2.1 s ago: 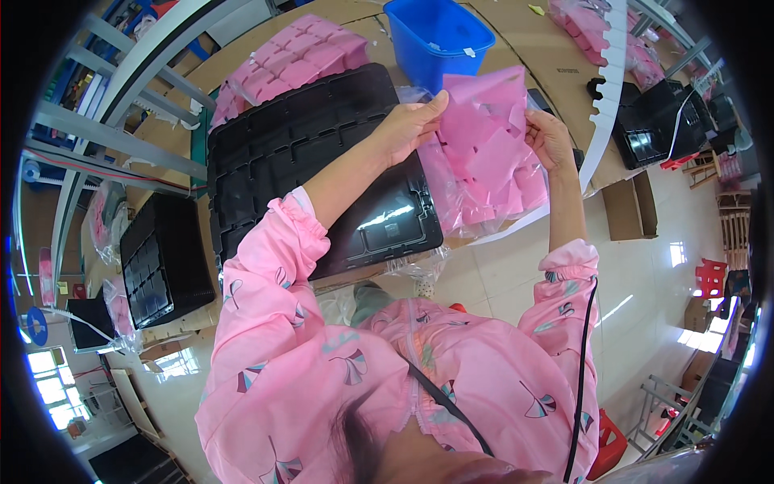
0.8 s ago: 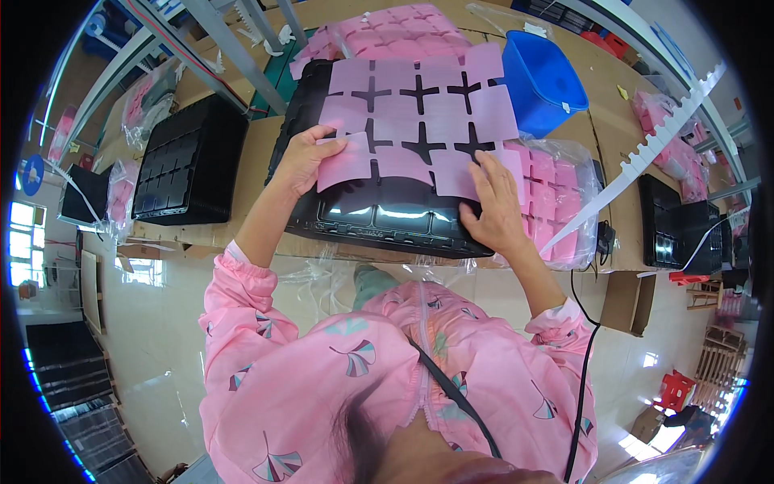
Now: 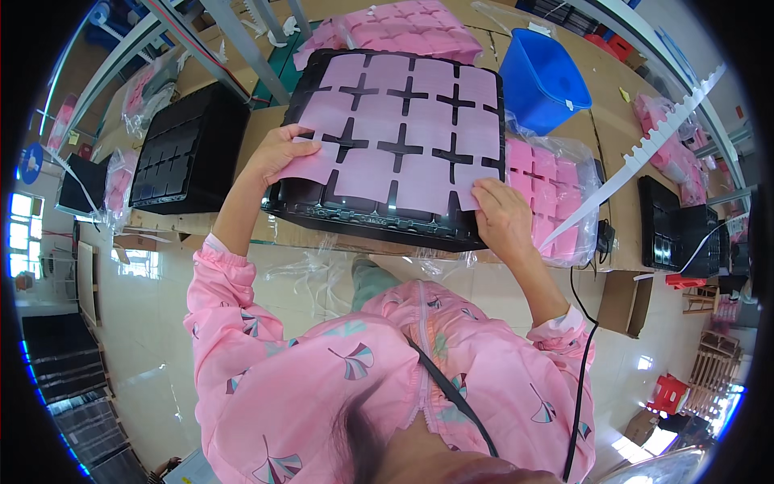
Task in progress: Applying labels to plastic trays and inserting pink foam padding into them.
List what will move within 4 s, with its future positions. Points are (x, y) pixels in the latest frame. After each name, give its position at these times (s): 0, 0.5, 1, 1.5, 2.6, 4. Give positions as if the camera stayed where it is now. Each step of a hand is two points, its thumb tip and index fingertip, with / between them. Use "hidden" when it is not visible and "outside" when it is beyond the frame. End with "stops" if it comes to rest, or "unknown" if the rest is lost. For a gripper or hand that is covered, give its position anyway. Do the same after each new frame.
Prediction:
left hand: (319, 145)/(320, 133) (313, 148)/(314, 135) (314, 150)/(313, 137) (311, 153)/(299, 133) (367, 102)/(353, 79) (360, 108)/(336, 80)
right hand: (482, 206)/(479, 192) (475, 206)/(471, 192) (473, 205)/(469, 193) (469, 211)/(468, 196) (446, 104)/(463, 91) (447, 116)/(480, 110)

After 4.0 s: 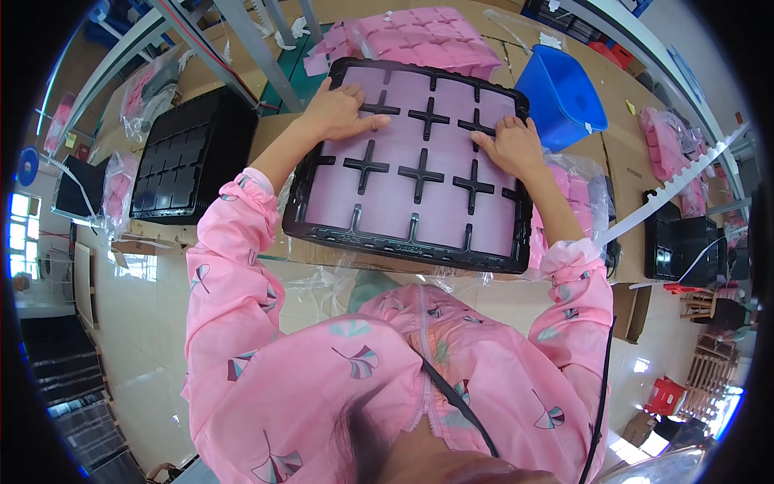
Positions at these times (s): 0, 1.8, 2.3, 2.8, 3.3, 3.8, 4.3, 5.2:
left hand: (385, 125)/(357, 92) (353, 270)/(329, 212) (359, 265)/(330, 206) (362, 264)/(325, 202) (362, 255)/(327, 194) (358, 254)/(328, 189) (347, 274)/(330, 204) (349, 266)/(335, 211)
right hand: (473, 137)/(503, 130) (481, 280)/(494, 241) (489, 274)/(505, 235) (486, 277)/(504, 236) (477, 265)/(497, 225) (470, 259)/(493, 218) (468, 275)/(483, 236) (490, 271)/(494, 247)

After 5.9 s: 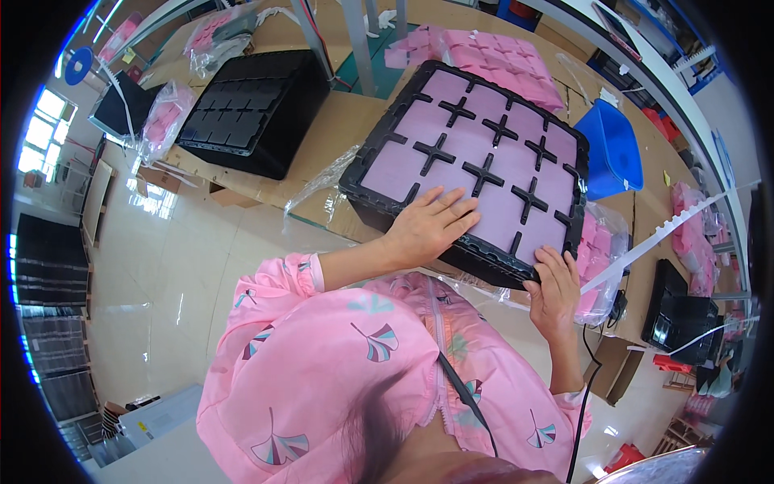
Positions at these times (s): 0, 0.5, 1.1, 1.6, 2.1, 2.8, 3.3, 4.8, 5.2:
pink foam sheet with cross cutouts: (489, 155) (477, 134) hidden hidden hidden hidden hidden hidden hidden
black plastic tray: (484, 167) (465, 147) (200, 99) (230, 98) (237, 101) (237, 99) (250, 99) stops
long white label strip: (653, 240) (653, 240) (653, 240) (653, 240) (653, 240) (653, 240) (653, 240) (619, 202) (591, 205)
left hand: (451, 235)/(473, 214) (449, 199)/(464, 189) (173, 130)/(181, 124) (194, 125)/(200, 122) (216, 126)/(201, 141) (269, 132)/(265, 119) (267, 130)/(261, 115) (641, 244)/(630, 226) (607, 236)/(594, 235)
right hand: (529, 281)/(539, 265) (539, 269)/(557, 249) (519, 230)/(531, 200) (474, 221)/(483, 198) (463, 224)/(470, 206) (477, 252)/(483, 239) (506, 264)/(516, 251) (539, 273)/(553, 254) (501, 272)/(511, 251)

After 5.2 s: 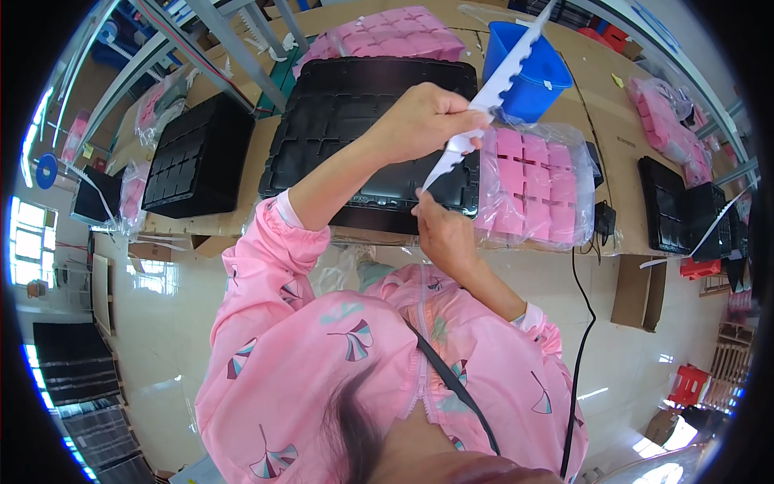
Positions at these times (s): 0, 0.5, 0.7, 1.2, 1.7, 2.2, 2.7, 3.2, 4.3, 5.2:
long white label strip: (481, 109) (486, 125) (491, 125) (497, 122) (487, 118) (441, 126) (426, 131) (422, 139) (434, 134) (446, 113)
small white label: hidden hidden hidden hidden (477, 137) (477, 163) (461, 176) (451, 185) (440, 189) (439, 189)
left hand: (488, 122)/(484, 132) (492, 126)/(491, 134) (495, 129)/(494, 125) (496, 126)/(488, 137) (487, 120)/(480, 136) (447, 114)/(443, 125) (430, 118)/(431, 121) (425, 123)/(428, 127) (432, 122)/(435, 126) (441, 118)/(438, 122)
right hand: (422, 217)/(422, 191) (447, 192)/(453, 174) (451, 194)/(461, 179) (487, 149)/(503, 134) (478, 144)/(486, 139) (488, 161)/(489, 159) (466, 170)/(467, 170) (454, 182)/(456, 182) (441, 172)/(441, 157) (429, 148)/(430, 144)

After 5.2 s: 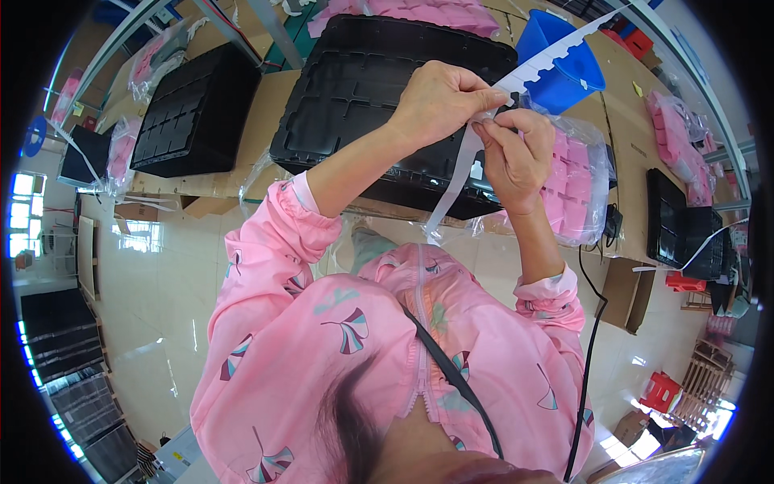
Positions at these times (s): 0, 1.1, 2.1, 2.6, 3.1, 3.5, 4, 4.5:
long white label strip: (498, 94) (556, 135) (517, 88) (513, 88) (504, 78) (523, 98) (517, 110) (509, 101)
small white label: (481, 117) (315, 136) stops
small white label: hidden hidden hidden hidden (464, 99) (436, 25) (347, 30) (345, 32)
left hand: (500, 100)/(491, 102) (516, 150)/(508, 147) (502, 89)/(495, 95) (516, 91)/(502, 93) (500, 81)/(487, 86) (499, 98)/(495, 108) (471, 96)/(469, 103) (452, 83)/(452, 88)
right hand: (482, 128)/(488, 125) (321, 131)/(325, 129) (512, 93)/(516, 82) (482, 132)/(496, 120) (475, 124)/(479, 119) (466, 35)/(461, 32) (357, 32)/(361, 31) (358, 36)/(358, 33)

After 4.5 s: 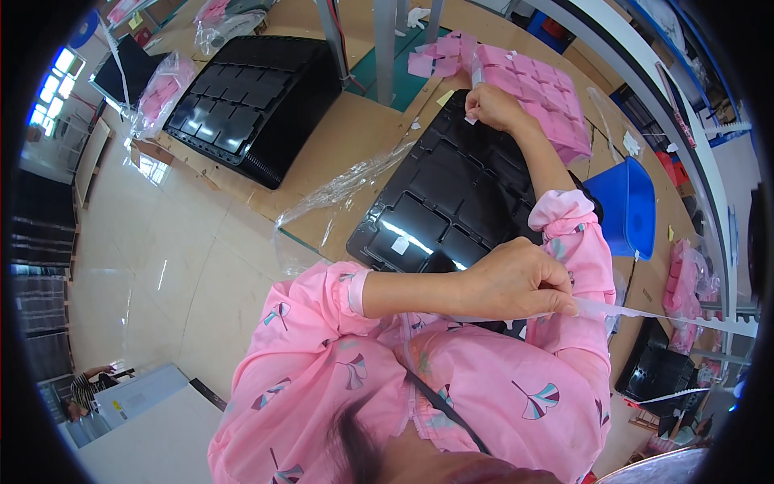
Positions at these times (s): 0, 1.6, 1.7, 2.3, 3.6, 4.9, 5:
long white label strip: (588, 309) (607, 277) (604, 277) (608, 367) (616, 381) stops
small white label: (470, 119) (490, 131) (490, 131) (490, 131) hidden hidden hidden
small white label: hidden (604, 275) (604, 275) (584, 212) (588, 223) stops
left hand: (568, 311)/(564, 304) (597, 276)/(591, 273) (595, 288)/(590, 286) (552, 366)/(546, 362) (504, 377)/(514, 366) (462, 314)/(468, 306) (462, 315)/(468, 307)
right hand: (473, 117)/(474, 112) (595, 286)/(602, 283) (605, 274)/(608, 269) (587, 212)/(587, 210) (552, 304)/(554, 297) (532, 325)/(533, 322) (530, 328)/(531, 325)

